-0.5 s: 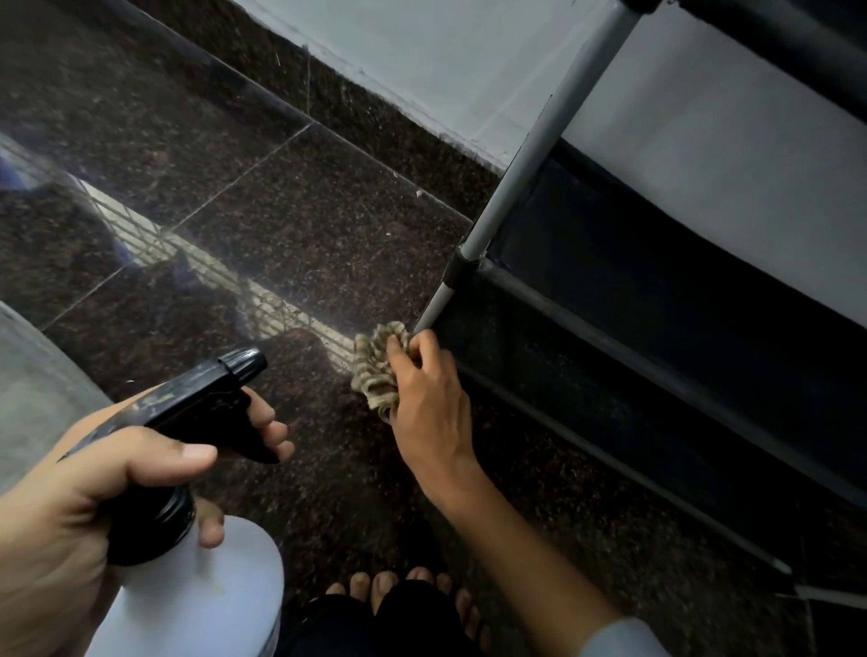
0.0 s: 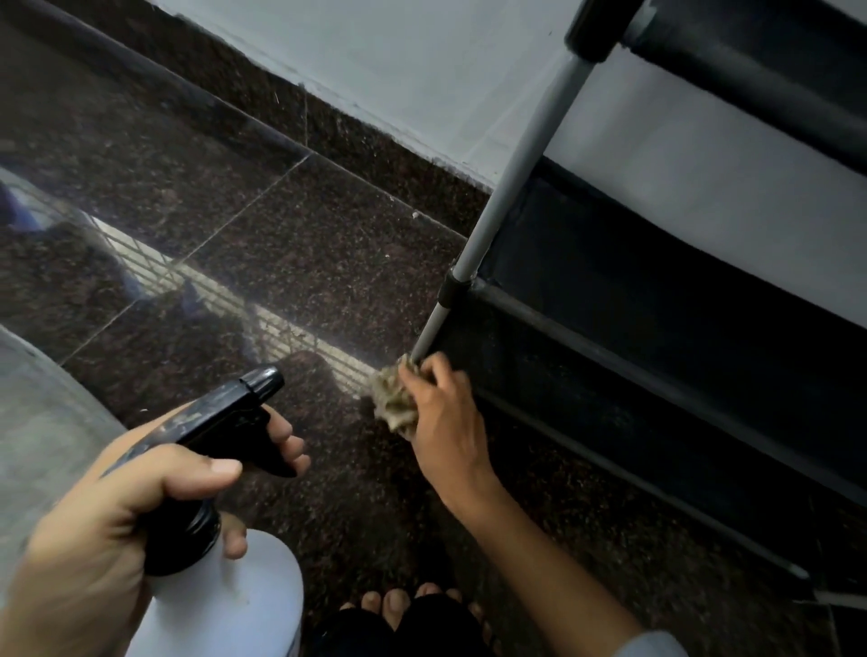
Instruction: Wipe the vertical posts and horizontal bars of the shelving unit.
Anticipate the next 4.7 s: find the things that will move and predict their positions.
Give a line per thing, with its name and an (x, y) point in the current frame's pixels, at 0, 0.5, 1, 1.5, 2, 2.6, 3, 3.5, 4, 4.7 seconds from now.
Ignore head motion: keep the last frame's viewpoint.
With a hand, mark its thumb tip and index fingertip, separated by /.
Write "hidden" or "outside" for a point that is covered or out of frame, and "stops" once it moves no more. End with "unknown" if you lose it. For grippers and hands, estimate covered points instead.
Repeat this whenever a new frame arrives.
striped brown cloth: hidden (483, 451) hidden hidden hidden hidden hidden outside outside outside

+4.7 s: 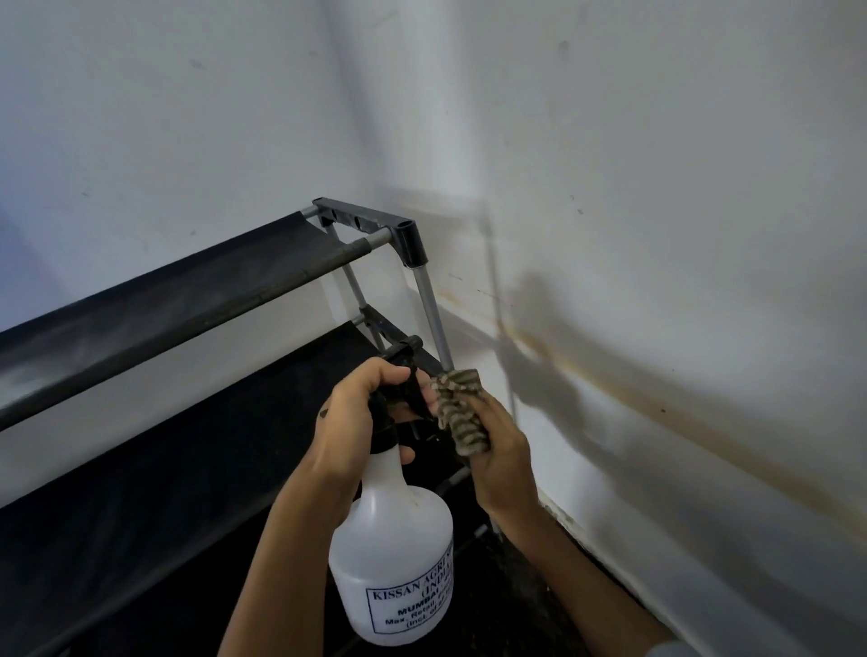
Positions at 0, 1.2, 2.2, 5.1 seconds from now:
white spray bottle with black trigger: (389, 515) (370, 514) (365, 527) (430, 574)
striped brown cloth: (461, 410) (456, 402) (457, 431) (524, 590)
left hand: (403, 373)/(435, 388) (385, 369)/(417, 382) (384, 385)/(414, 400) (442, 582)/(449, 554)
right hand: (468, 420)/(459, 390) (462, 418)/(458, 382) (450, 445)/(461, 416) (525, 581)/(522, 578)

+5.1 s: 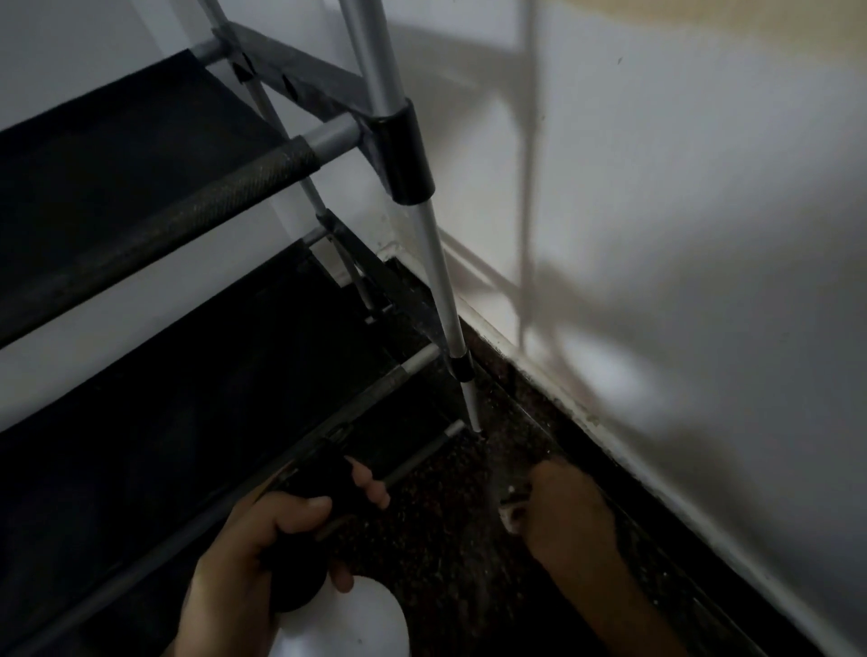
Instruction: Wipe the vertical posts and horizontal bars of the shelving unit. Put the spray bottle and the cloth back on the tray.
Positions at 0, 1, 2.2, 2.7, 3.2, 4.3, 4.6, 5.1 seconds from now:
white spray bottle with black trigger: (329, 589) (329, 617) (344, 632) outside outside hidden hidden hidden
striped brown cloth: (513, 511) (478, 470) (470, 463) (468, 478) (498, 582) hidden hidden hidden
left hand: outside/(388, 512) (331, 616)/(390, 516) (322, 616)/(378, 528) (276, 633)/(332, 572) outside unknown
right hand: (515, 497)/(512, 495) (495, 515)/(475, 461) (476, 469)/(462, 439) (482, 476)/(472, 450) (493, 580)/(488, 583) unknown

